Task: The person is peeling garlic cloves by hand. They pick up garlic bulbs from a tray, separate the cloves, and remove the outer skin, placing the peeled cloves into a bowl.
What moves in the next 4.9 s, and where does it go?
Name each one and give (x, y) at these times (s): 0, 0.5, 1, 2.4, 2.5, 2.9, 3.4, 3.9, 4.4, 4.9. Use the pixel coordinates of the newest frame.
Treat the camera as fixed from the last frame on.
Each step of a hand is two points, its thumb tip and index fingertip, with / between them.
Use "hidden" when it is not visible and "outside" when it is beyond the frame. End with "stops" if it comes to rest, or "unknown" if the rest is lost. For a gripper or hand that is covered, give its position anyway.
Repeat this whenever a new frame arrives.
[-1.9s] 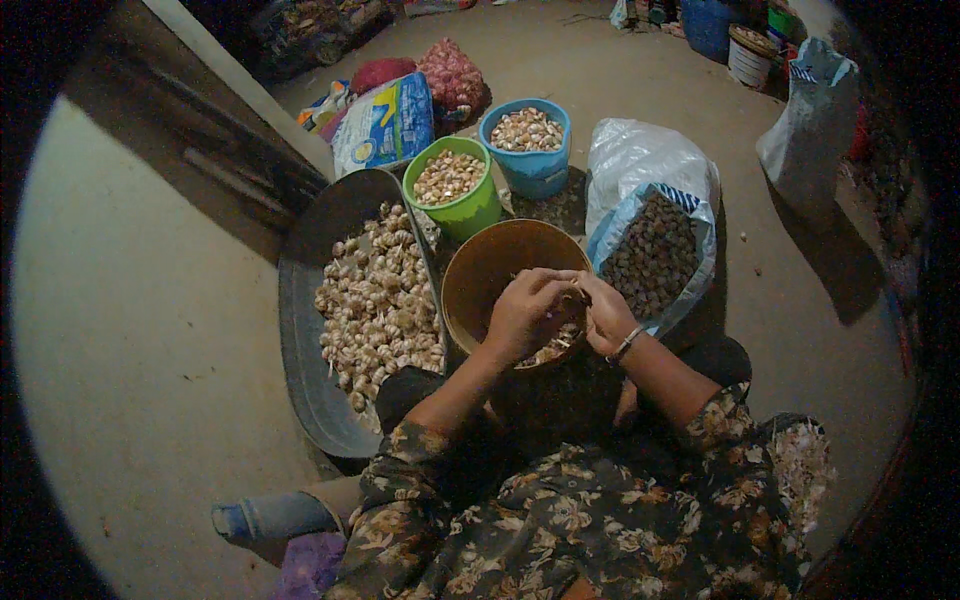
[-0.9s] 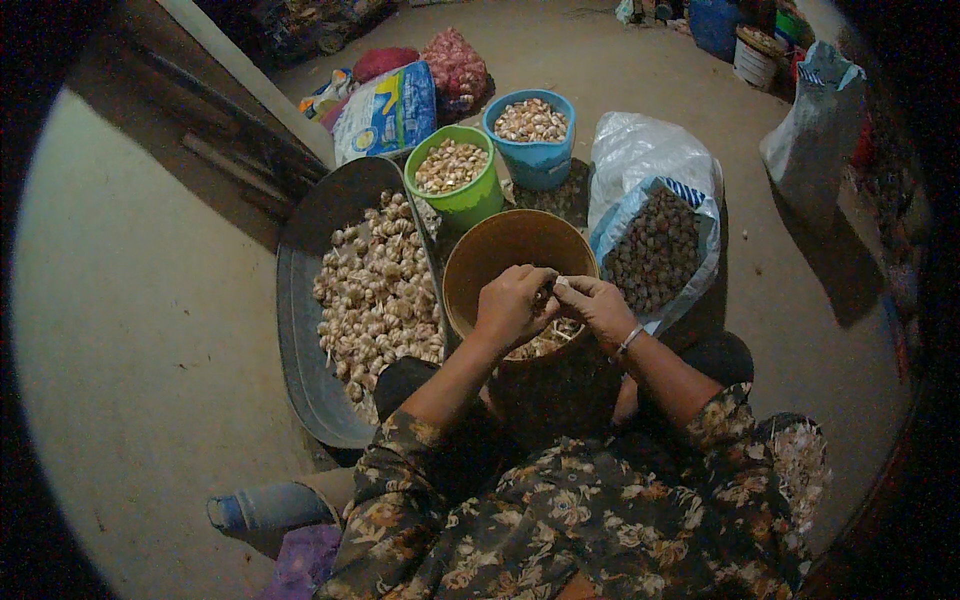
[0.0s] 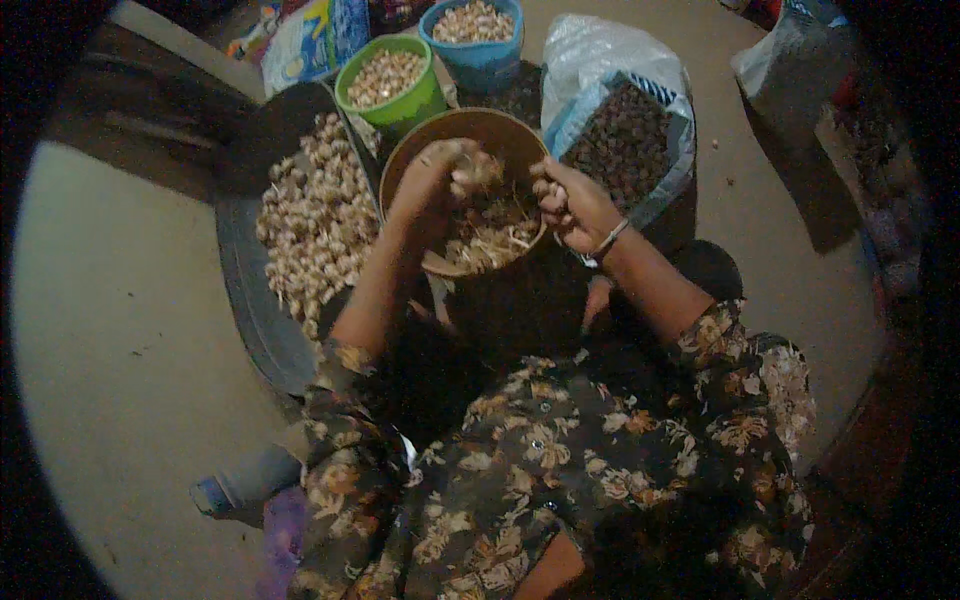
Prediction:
garlic bulb with short stem: (471, 171) (499, 179) (509, 203) (496, 175) (498, 181) (505, 190) (502, 174) (518, 182) (527, 183) (500, 180)
left hand: (471, 153)/(480, 149) (500, 202)/(495, 143) (508, 228)/(513, 172) (498, 192)/(493, 145) (501, 198)/(497, 153) (506, 208)/(504, 166) (508, 194)/(502, 152) (517, 202)/(512, 157) (520, 217)/(539, 180) (494, 201)/(494, 157)
right hand: (550, 163)/(532, 171) (543, 161)/(533, 157) (531, 175)/(524, 195) (521, 187)/(526, 184) (522, 188)/(526, 181) (520, 199)/(516, 194) (620, 134)/(640, 122) (529, 185)/(532, 168) (538, 188)/(532, 182) (536, 228)/(531, 232)

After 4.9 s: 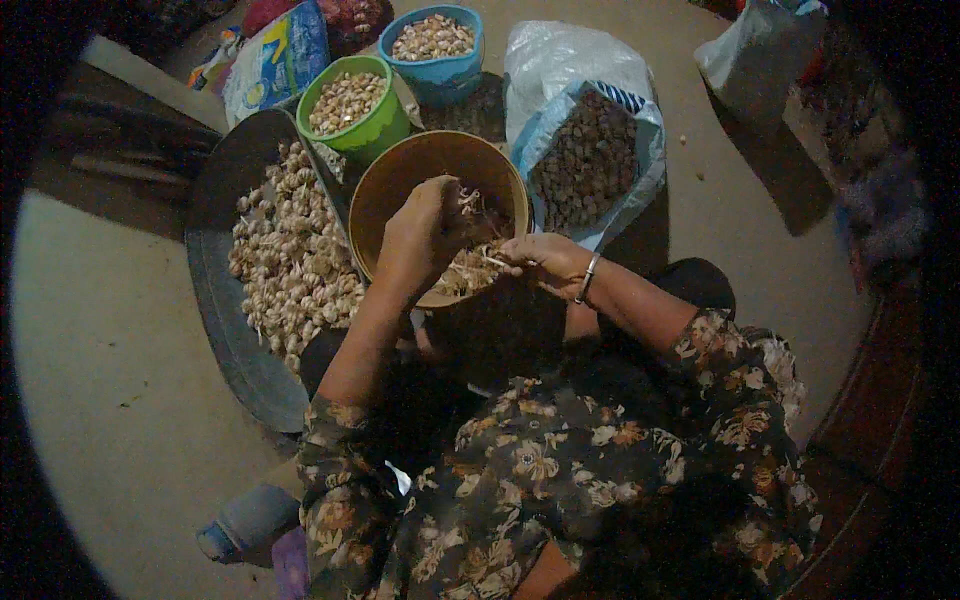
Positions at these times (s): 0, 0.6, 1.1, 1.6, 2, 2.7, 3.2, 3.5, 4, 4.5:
garlic bulb with short stem: (466, 207) (497, 223) (517, 215) (505, 222) (493, 216) (489, 211) (589, 137) hidden hidden hidden
left hand: (462, 228)/(458, 184) (505, 240)/(493, 191) (456, 195)/(456, 180) (484, 220)/(487, 215) (496, 223)/(494, 203) (486, 219)/(483, 218) (583, 144)/(558, 119) (378, 175)/(381, 165) (286, 327)/(289, 328) (329, 364)/(326, 371)
right hand: (506, 250)/(502, 254) (502, 192)/(476, 208) (521, 184)/(486, 185) (496, 208)/(482, 203) (502, 199)/(488, 191) (496, 198)/(479, 206) (445, 278)/(441, 241) (448, 273)/(440, 243) (487, 261)/(470, 231) (488, 270)/(473, 239)

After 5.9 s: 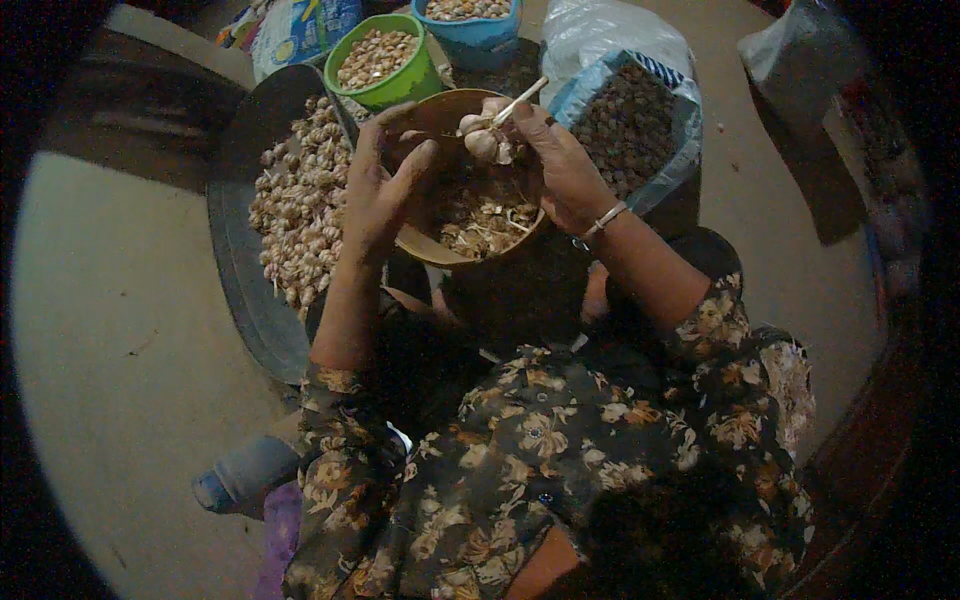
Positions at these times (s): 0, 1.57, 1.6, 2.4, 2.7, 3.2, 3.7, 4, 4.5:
garlic bulb with long stem: (490, 133) (430, 137) (429, 136) (405, 138) (440, 143) (494, 173) (501, 164) (491, 146) (495, 161)
left hand: (433, 148)/(428, 104) (456, 147)/(431, 109) (456, 149)/(431, 111) (433, 154)/(407, 106) (467, 169)/(433, 102) (514, 204)/(505, 130) (509, 183)/(501, 124) (512, 167)/(495, 112) (499, 186)/(493, 138)
right hand: (525, 104)/(484, 115) (526, 189)/(514, 199) (525, 189)/(514, 198) (440, 78)/(432, 74) (510, 119)/(502, 113) (515, 143)/(507, 144) (508, 152)/(509, 146) (558, 115)/(529, 145) (511, 161)/(516, 155)

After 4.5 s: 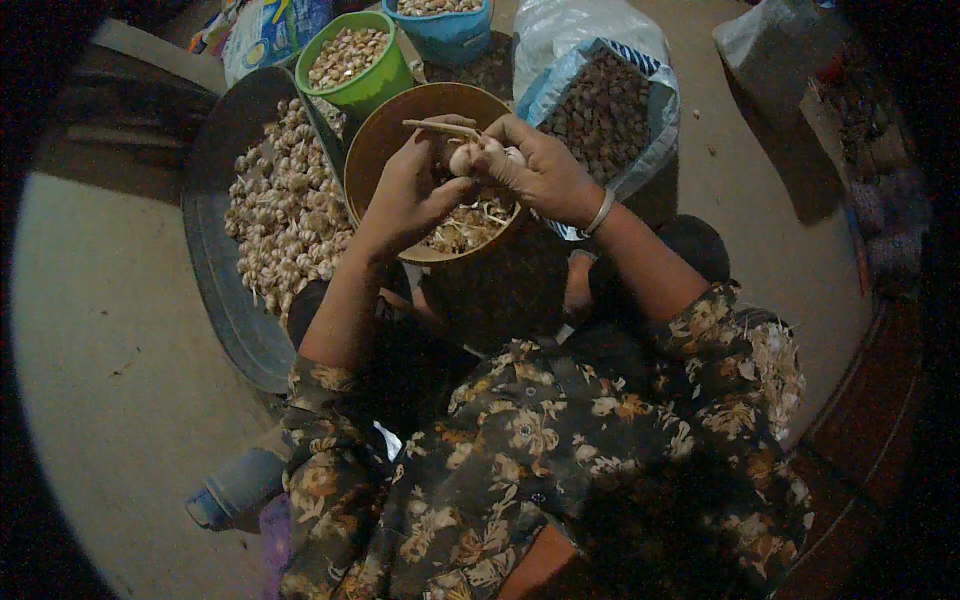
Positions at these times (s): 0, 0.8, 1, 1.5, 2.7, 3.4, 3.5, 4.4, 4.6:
garlic bulb with long stem: (466, 156) (474, 142) (482, 150) (492, 166) (504, 176) (518, 168) (526, 163) (500, 171) (492, 164)
left hand: (472, 181)/(464, 132) (485, 171)/(472, 114) (480, 173)/(470, 121) (483, 183)/(498, 136) (507, 190)/(491, 145) (481, 136)/(501, 148) (476, 130)/(504, 149) (497, 173)/(492, 161) (499, 167)/(484, 156)
right hand: (483, 155)/(488, 148) (538, 131)/(526, 122) (500, 161)/(496, 133) (511, 159)/(505, 147) (513, 152)/(484, 168) (516, 164)/(488, 159) (521, 157)/(493, 150) (518, 142)/(492, 140) (520, 152)/(492, 154)

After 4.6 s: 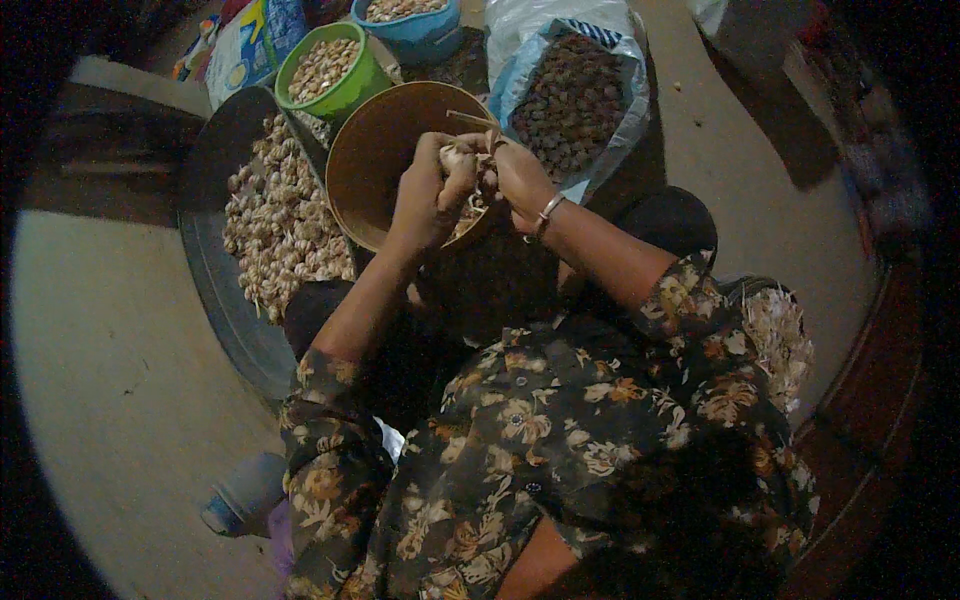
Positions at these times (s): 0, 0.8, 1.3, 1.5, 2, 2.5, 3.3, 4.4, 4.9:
round white garlic bulb: hidden hidden hidden hidden hidden (348, 172) (431, 115) (441, 149) (435, 146)
left hand: (467, 158)/(453, 149) (243, 196)/(251, 192) (313, 319)/(311, 317) (341, 324)/(341, 321) (321, 310)/(318, 308) (305, 177)/(335, 165) (455, 144)/(403, 99) (445, 172)/(441, 111) (441, 168)/(437, 106)
right hand: (493, 141)/(466, 146) (448, 213)/(436, 190) (464, 208)/(439, 183) (467, 204)/(439, 183) (468, 207)/(443, 186) (398, 141)/(365, 139) (468, 92)/(421, 92) (463, 121)/(445, 110) (448, 134)/(460, 130)

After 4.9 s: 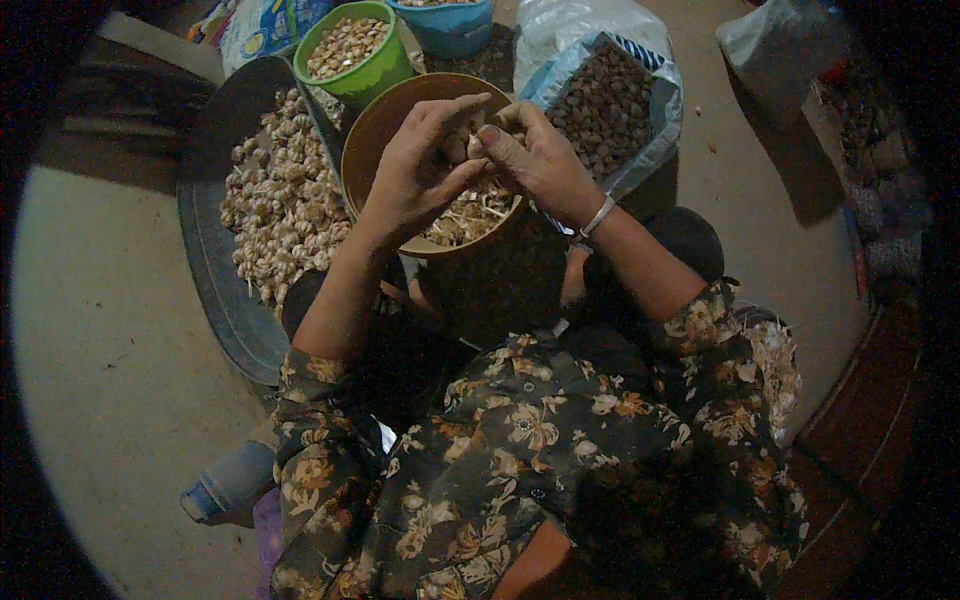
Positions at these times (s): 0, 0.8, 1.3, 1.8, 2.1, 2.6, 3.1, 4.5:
round white garlic bulb: (471, 142) (490, 154) (486, 146) (476, 140) (487, 148) (486, 148) (479, 148) (486, 137)
left hand: (475, 166)/(482, 102) (491, 171)/(499, 112) (494, 168)/(495, 106) (488, 159)/(483, 105) (489, 168)/(493, 117) (485, 166)/(492, 118) (467, 177)/(487, 125) (485, 153)/(475, 114)
right hand: (487, 133)/(495, 130) (492, 133)/(488, 137) (504, 117)/(500, 127) (507, 120)/(501, 132) (502, 121)/(494, 131) (498, 126)/(488, 135) (488, 142)/(493, 135) (491, 144)/(490, 118)

